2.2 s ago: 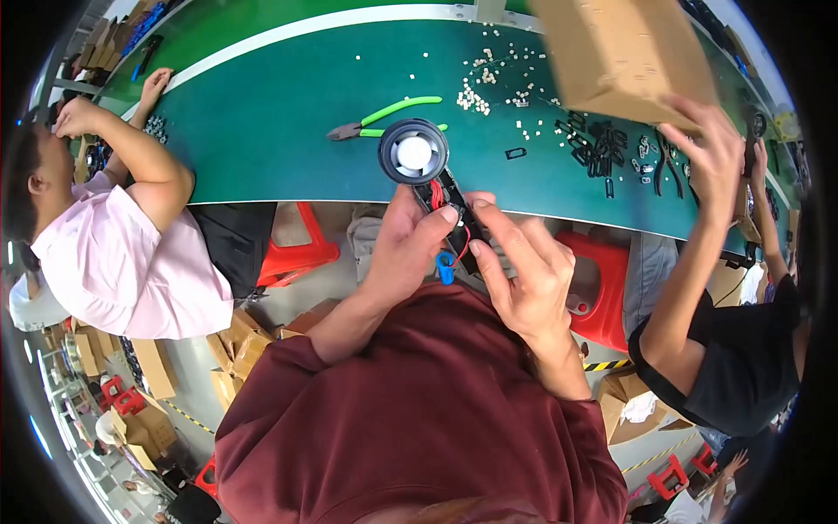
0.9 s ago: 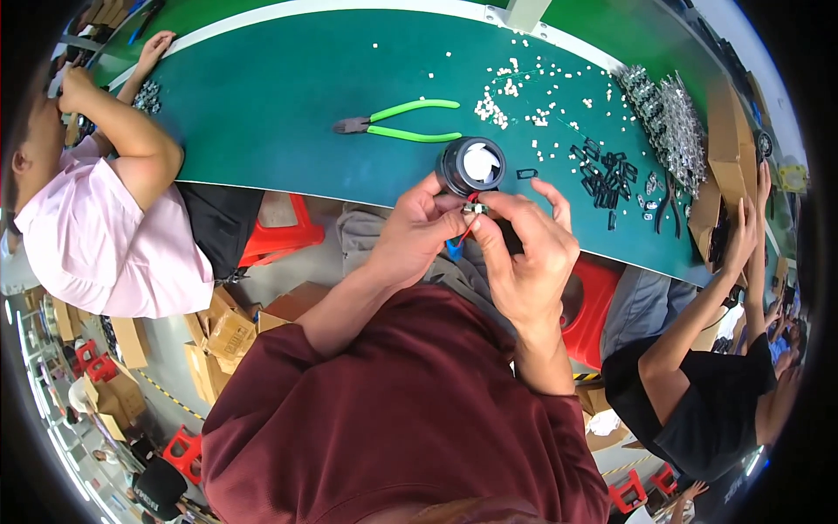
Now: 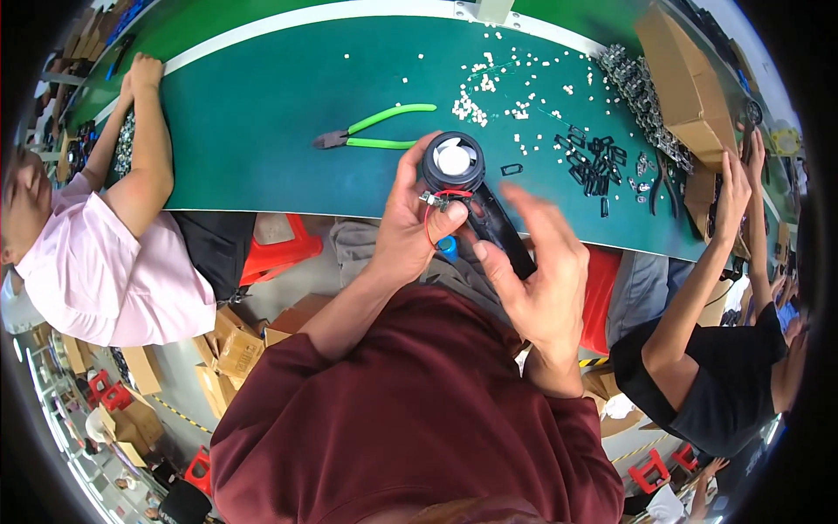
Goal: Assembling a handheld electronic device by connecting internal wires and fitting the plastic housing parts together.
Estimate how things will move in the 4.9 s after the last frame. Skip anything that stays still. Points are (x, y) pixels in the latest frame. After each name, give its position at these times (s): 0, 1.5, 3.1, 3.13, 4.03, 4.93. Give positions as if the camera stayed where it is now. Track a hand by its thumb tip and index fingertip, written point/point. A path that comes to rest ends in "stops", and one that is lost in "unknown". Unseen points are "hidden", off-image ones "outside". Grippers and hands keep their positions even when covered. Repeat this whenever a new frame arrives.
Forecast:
black handheld fan housing with wired board and battery: (474, 199) (478, 190) (506, 146) (506, 147) (522, 165) (535, 185)
small black plastic frame: (604, 207) (609, 205) (519, 176) (517, 177) (505, 196) (487, 210)
left hand: (467, 206)/(437, 136) (467, 190)/(436, 116) (464, 136)/(464, 150) (465, 136)/(464, 151) (479, 147)/(479, 160) (486, 160)/(484, 171)
right hand: (491, 242)/(510, 188) (606, 213)/(613, 207) (523, 184)/(533, 177) (520, 184)/(530, 177) (514, 191)/(526, 189) (500, 214)/(555, 140)

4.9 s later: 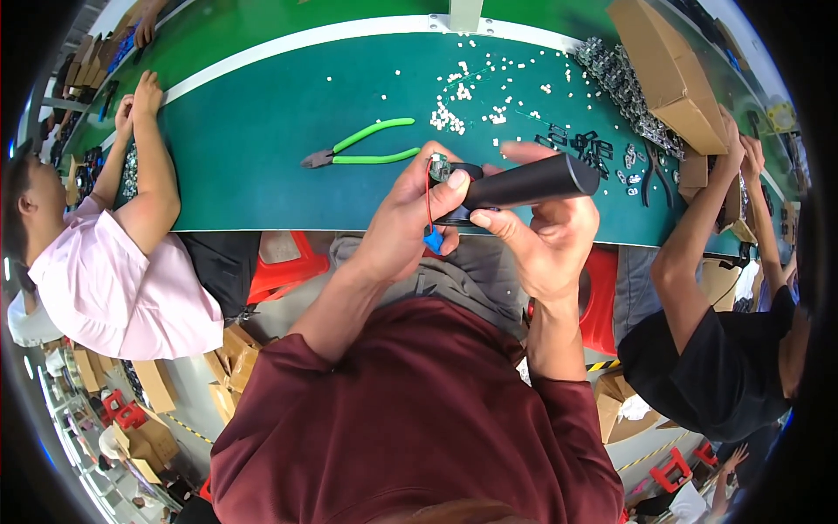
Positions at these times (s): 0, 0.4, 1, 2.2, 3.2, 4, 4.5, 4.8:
black handheld fan housing with wired board and battery: (508, 186) (490, 178) (487, 177) (484, 173) (457, 224) (442, 210) (441, 206) (403, 216)
left hand: (457, 166)/(460, 178) (446, 166)/(454, 175) (448, 165)/(458, 171) (437, 166)/(456, 170) (457, 241)/(440, 178) (425, 194)/(420, 149) (425, 196)/(417, 153) (379, 193)/(386, 147)
right hand: (474, 217)/(523, 139) (471, 206)/(492, 164) (471, 200)/(490, 152) (468, 198)/(483, 157) (478, 242)/(452, 244) (634, 279)/(640, 270) (640, 231)/(644, 223) (686, 198)/(686, 201)

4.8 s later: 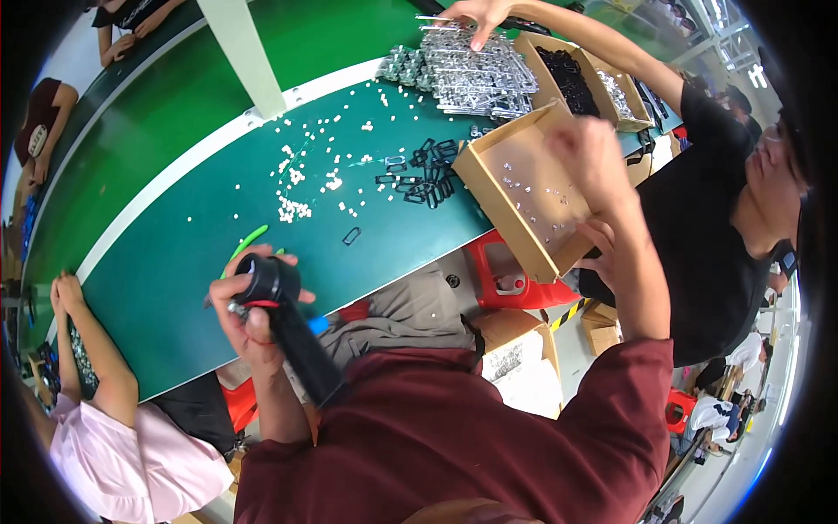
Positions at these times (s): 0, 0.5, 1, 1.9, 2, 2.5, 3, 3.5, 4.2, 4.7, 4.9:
black handheld fan housing with wired board and battery: (288, 321) (288, 339) (343, 293) (335, 333) (328, 339) (322, 357) (329, 344) (331, 341) (341, 343) (334, 348) (333, 346)
bunch of small silver buttons: hidden hidden hidden hidden hidden (463, 144) (390, 226) stops
left hand: (259, 316)/(249, 270) (264, 342)/(239, 286) (323, 297)/(297, 246) (313, 338)/(287, 288) (307, 344)/(283, 297) (298, 359)/(275, 320) (308, 347)/(285, 311) (317, 344)/(288, 310) (321, 344)/(296, 312) (314, 348)/(292, 314) (315, 349)/(291, 315)
right hand: (553, 141)/(555, 142) (548, 202)/(547, 166) (553, 85)/(503, 75) (529, 162)/(523, 137) (504, 182)/(480, 168) (458, 138)/(442, 139) (387, 236)/(393, 220) (403, 235)/(397, 209) (392, 231)/(398, 225) (395, 231)/(397, 228) (400, 227)/(402, 220)

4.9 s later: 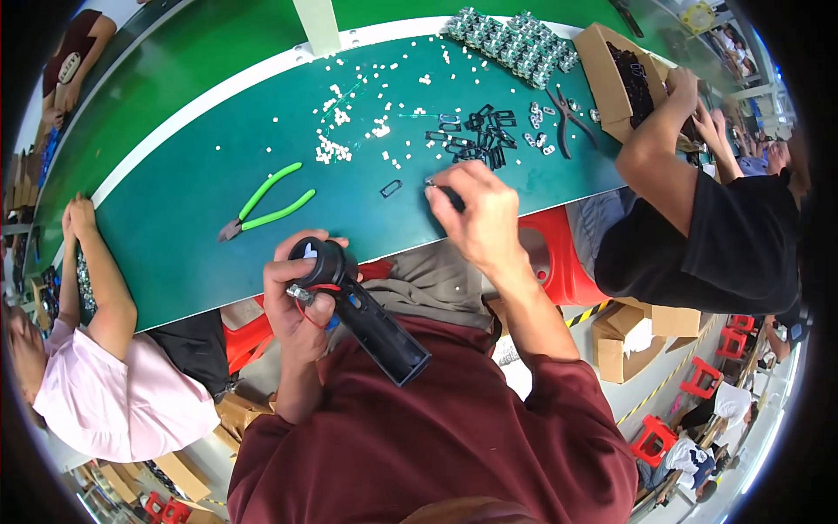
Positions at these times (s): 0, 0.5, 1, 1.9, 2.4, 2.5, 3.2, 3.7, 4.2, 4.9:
black handheld fan housing with wired board and battery: (351, 303) (359, 302) (383, 289) (374, 274) (375, 273) (375, 273) (377, 276) (379, 281) (389, 290) (391, 288)
small silver button piece: (549, 149) (548, 150) (518, 182) (390, 277) hidden hidden hidden hidden hidden (403, 289)
left hand: (331, 303)/(311, 262) (342, 298)/(320, 259) (372, 290)/(342, 253) (397, 293)/(361, 259) (391, 288)/(359, 259) (399, 295)/(358, 259) (399, 297)/(361, 262) (400, 301)/(364, 266) (404, 304)/(371, 277) (401, 299)/(370, 272)
right hand: (442, 189)/(446, 182) (554, 158)/(557, 141) (518, 189)/(522, 182) (409, 290)/(406, 276) (408, 291)/(406, 273) (409, 290)/(407, 275) (415, 295)/(408, 276) (413, 291)/(411, 285) (414, 292)/(406, 260) (418, 288)/(406, 272)

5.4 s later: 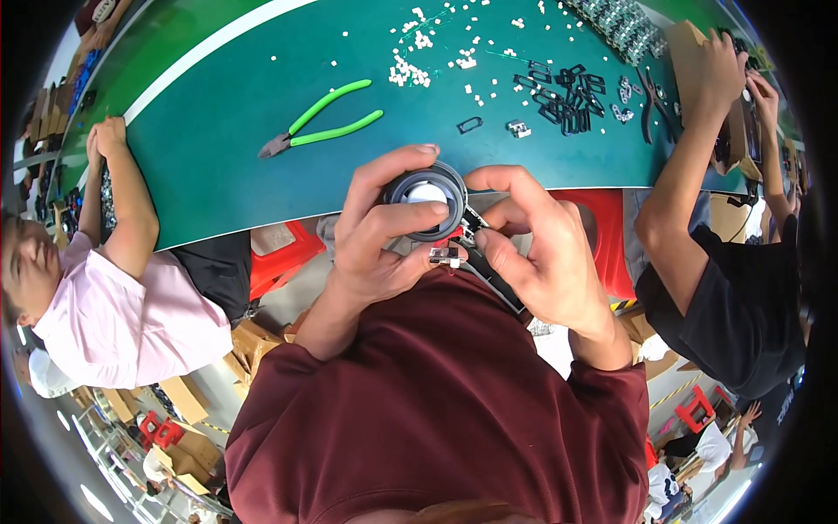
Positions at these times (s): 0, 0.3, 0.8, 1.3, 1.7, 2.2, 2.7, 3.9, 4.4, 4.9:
black handheld fan housing with wired board and battery: (460, 232) (459, 235) (461, 236) (462, 243) (459, 239) (459, 242) (465, 243) (459, 257) (466, 235) (520, 131)
left hand: (462, 243)/(441, 206) (453, 234)/(445, 208) (463, 241)/(450, 209) (467, 263)/(450, 217) (461, 247)/(446, 214) (461, 254)/(453, 219) (463, 257)/(454, 222) (460, 270)/(455, 245) (464, 243)/(449, 204) (511, 103)/(470, 74)
right hand: (492, 236)/(479, 185) (497, 240)/(479, 177) (492, 241)/(472, 170) (488, 254)/(469, 162) (496, 248)/(477, 185) (487, 245)/(480, 197) (482, 243)/(479, 191) (478, 259)/(494, 259) (477, 240)/(487, 243) (564, 167)/(528, 109)

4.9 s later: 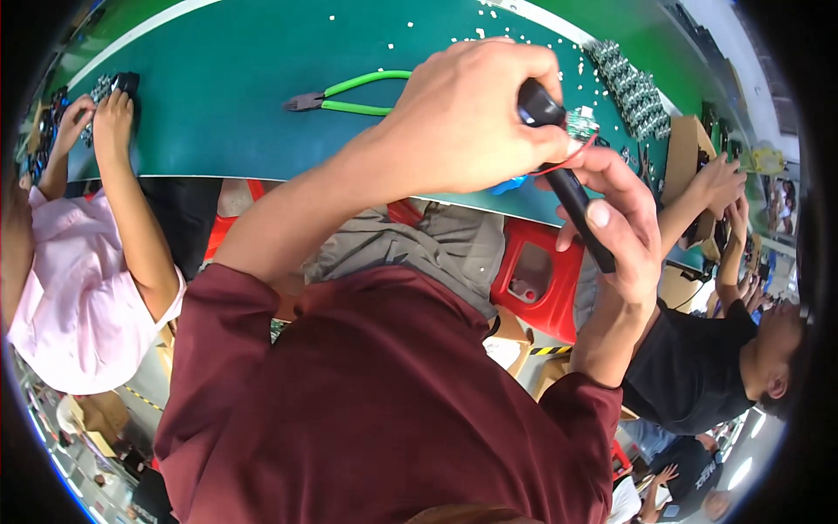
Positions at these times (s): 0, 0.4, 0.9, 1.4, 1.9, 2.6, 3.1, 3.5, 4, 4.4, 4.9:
black handheld fan housing with wired board and battery: (557, 164) (608, 149) (604, 146) (543, 195) (492, 222) (497, 236) (496, 236) (491, 231) (489, 237) (487, 227) (485, 224)
small silver button piece: hidden hidden hidden hidden (511, 223) hidden hidden hidden (505, 239) (503, 232) (498, 230)
left hand: (557, 140)/(531, 105) (606, 107)/(563, 89) (610, 93)/(570, 86) (532, 204)/(556, 124) (490, 257)/(497, 175) (499, 264)/(518, 201) (493, 269)/(519, 221) (489, 248)/(501, 221) (485, 255)/(494, 230) (484, 255)/(487, 185) (482, 237)/(479, 176)
right hand: (588, 202)/(564, 150) (659, 204)/(604, 142) (651, 196)/(603, 129) (573, 280)/(569, 209) (527, 244)/(516, 215) (515, 246)/(517, 245) (510, 249)/(509, 246) (505, 246)/(506, 241) (519, 261)/(507, 240) (522, 262)/(489, 231) (519, 251)/(490, 227)

